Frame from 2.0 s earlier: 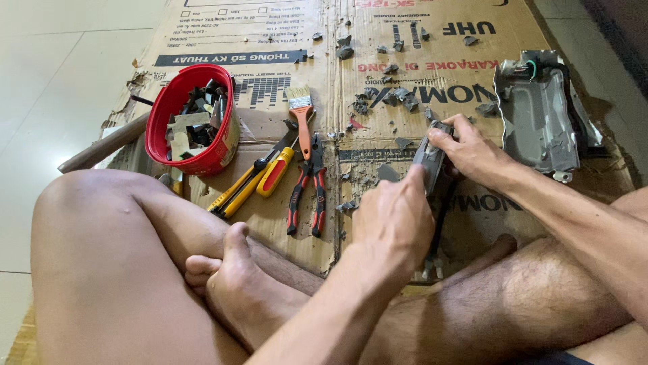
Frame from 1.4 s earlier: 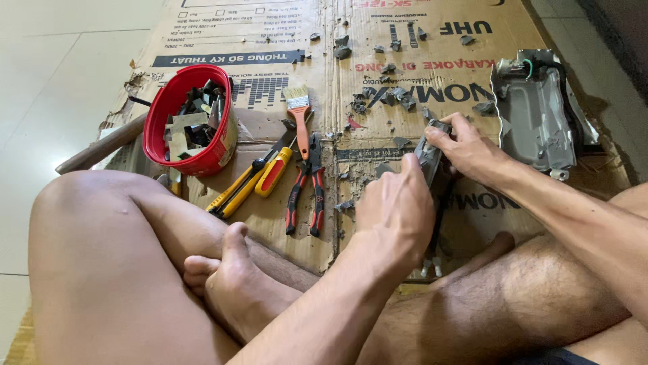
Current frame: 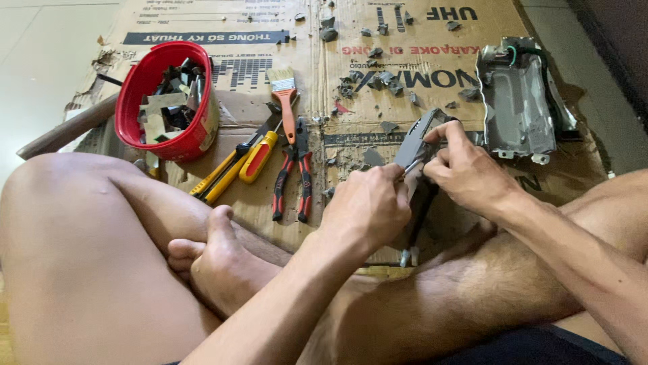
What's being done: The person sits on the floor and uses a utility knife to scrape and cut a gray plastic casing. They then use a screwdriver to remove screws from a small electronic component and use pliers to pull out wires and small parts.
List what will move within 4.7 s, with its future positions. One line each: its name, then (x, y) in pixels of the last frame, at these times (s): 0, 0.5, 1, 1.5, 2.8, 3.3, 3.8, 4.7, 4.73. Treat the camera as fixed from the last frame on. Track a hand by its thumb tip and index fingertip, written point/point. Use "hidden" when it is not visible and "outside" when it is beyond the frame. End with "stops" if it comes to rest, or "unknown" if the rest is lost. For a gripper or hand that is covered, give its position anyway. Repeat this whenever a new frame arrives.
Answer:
gray potted circuit board with black cable: (411, 159) (408, 165) (405, 160) (403, 158) (407, 151) (400, 149) (402, 159) stops
flathead screwdriver with amber handle: (403, 173) (387, 190) (386, 183) (381, 178) (385, 171) (380, 161) (357, 196) (361, 199) (362, 199)
left hand: (395, 184)/(400, 180) (382, 203)/(388, 194) (372, 208)/(392, 186) (370, 196)/(391, 177) (387, 191)/(398, 170) (419, 189)/(418, 198) (373, 206)/(357, 202) (378, 202)/(355, 215) (378, 200)/(358, 212)
right hand: (431, 160)/(429, 141) (401, 130)/(415, 104) (401, 125)/(419, 99) (389, 124)/(415, 109) (400, 114)/(426, 110) (389, 115)/(418, 117) (402, 132)/(449, 139) (425, 91)/(465, 73) (420, 94)/(447, 84)

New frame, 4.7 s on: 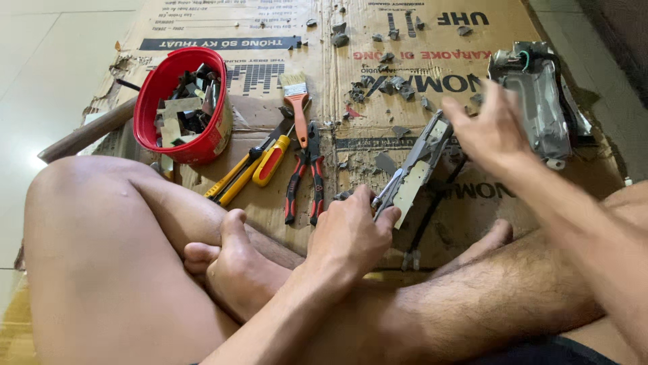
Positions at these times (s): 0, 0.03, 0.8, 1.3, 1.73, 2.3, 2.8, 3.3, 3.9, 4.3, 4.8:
gray potted circuit board with black cable: (420, 169) (420, 169) (419, 160) (421, 158) (426, 157) (416, 171) (417, 165) (405, 166) (408, 162) (403, 156) (383, 154)
flathead screwdriver with amber handle: (377, 205) (378, 205) (401, 178) (405, 171) (408, 161) (411, 150) (407, 163) (377, 186) (366, 197) (357, 195) (341, 181)
left hand: (394, 208)/(370, 221) (394, 206)/(373, 217) (379, 207)/(400, 190) (388, 205)/(401, 176) (407, 187)/(419, 171) (410, 158)/(419, 159) (403, 169)/(413, 163) (379, 189)/(379, 193) (381, 204)/(356, 219) (367, 199)/(351, 204) (339, 180)/(342, 185)
right hand: (441, 98)/(480, 80) (436, 101)/(462, 92) (426, 117)/(432, 124) (421, 121)/(430, 127) (428, 119)/(434, 125) (427, 117)/(433, 126) (423, 166)/(409, 148) (412, 146)/(417, 143) (500, 96)/(507, 91) (377, 162)/(402, 192) (412, 174)/(376, 119)

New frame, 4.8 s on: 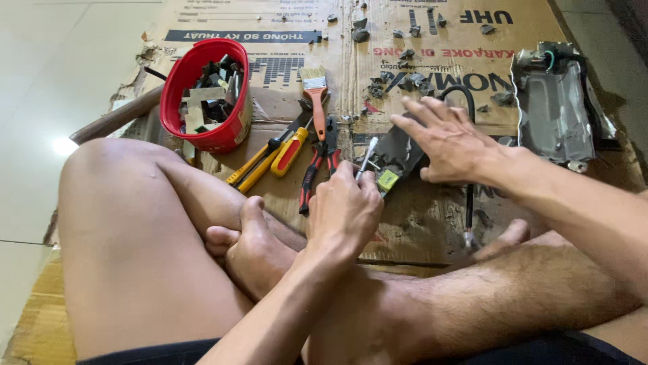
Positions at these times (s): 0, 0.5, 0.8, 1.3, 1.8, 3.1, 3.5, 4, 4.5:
gray potted circuit board with black cable: (402, 150) (438, 168) (439, 162) (440, 160) (439, 158) (444, 155) (441, 161) stops
flathead screwdriver with amber handle: (359, 174) (362, 172) (372, 170) hidden hidden hidden (391, 182) (392, 180) (394, 177)
left hand: (359, 172)/(360, 178) (364, 175)/(366, 188) (362, 178)/(365, 195) (371, 152)/(361, 162) (397, 139)/(390, 165) (412, 147)/(401, 155) (391, 212)/(385, 180) (402, 162)/(390, 176) (384, 207)/(386, 181)
right hand: (429, 171)/(396, 116) (438, 197)/(451, 141) (428, 192)/(443, 146) (413, 193)/(431, 145) (411, 196)/(430, 149) (406, 196)/(434, 149) stops

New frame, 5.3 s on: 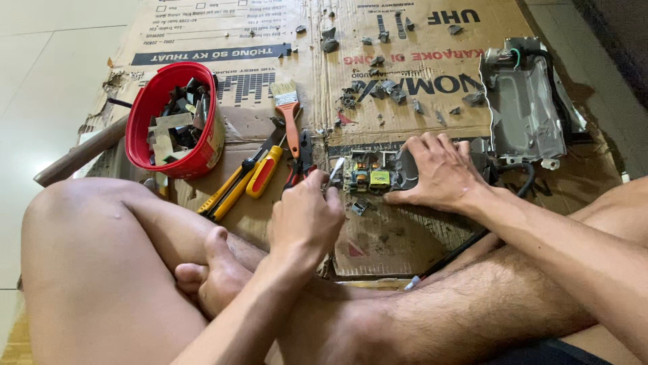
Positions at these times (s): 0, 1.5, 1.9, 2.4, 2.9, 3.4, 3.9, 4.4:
flathead screwdriver with amber handle: (330, 182) (337, 222) (337, 222) (337, 222) (318, 196) (343, 180) (352, 166) hidden
small dark electronic part: (358, 208) (353, 194) (344, 189) hidden hidden hidden hidden hidden
left hand: (327, 191)/(329, 179) (346, 191)/(352, 198) (338, 181)/(347, 182) (229, 122)/(236, 125) (333, 217)/(319, 214) (333, 179)/(335, 190) (336, 156)/(330, 168) (339, 169)/(329, 178)
right hand: (384, 199)/(407, 149) (357, 199)/(357, 197) (361, 185)/(368, 204) (398, 150)/(411, 143) (376, 207)/(392, 157) (377, 213)/(388, 161) (377, 217)/(388, 162) (375, 218)/(387, 163)

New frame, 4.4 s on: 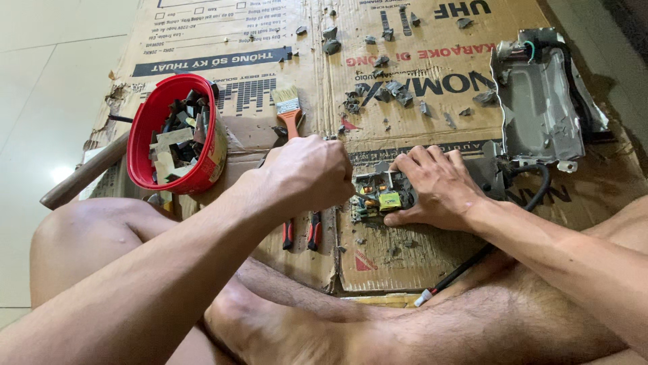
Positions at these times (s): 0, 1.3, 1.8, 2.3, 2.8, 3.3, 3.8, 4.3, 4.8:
left hand: (344, 182)/(335, 191) (367, 179)/(353, 197) (366, 231)/(364, 222) (352, 199)/(338, 202) (372, 217)/(365, 218) (363, 227)/(363, 215) (373, 231)/(375, 236) (358, 223)/(364, 210) (353, 210)/(357, 218)
right hand: (384, 228)/(395, 169) (390, 224)/(396, 168) (392, 221)/(397, 171) (386, 225)/(396, 169) (395, 220)/(399, 169) (392, 222)/(397, 171) (399, 216)/(397, 172) (389, 221)/(396, 169) (387, 224)/(394, 169)

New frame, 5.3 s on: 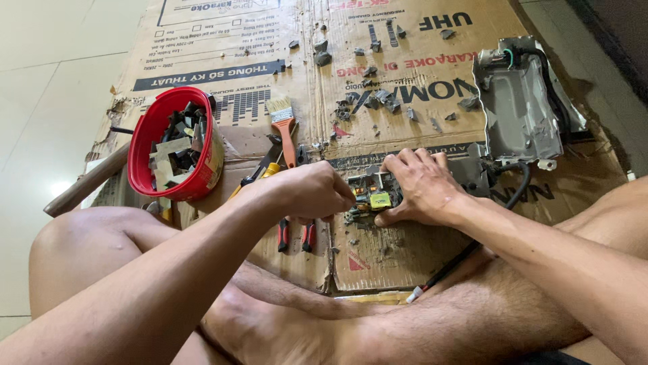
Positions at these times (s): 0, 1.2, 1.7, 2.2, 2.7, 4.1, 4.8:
flathead screwdriver with amber handle: (357, 202) (353, 212) (354, 202) (362, 213) (315, 204) (307, 255) (307, 255)
red and black pliers: (297, 220) (297, 220) (297, 220) (297, 220) (297, 220) (301, 169) (317, 159)
left hand: (344, 202)/(359, 206) (349, 219)/(359, 218) (338, 203)/(354, 209) (363, 241)/(361, 212) (318, 212)/(317, 208) (291, 177)/(303, 152) (321, 193)/(328, 159)
right hand: (377, 223)/(385, 173) (384, 220)/(386, 173) (380, 225)/(387, 172) (381, 216)/(390, 174) (366, 215)/(385, 173) (384, 203)/(394, 166) (375, 202)/(394, 170)

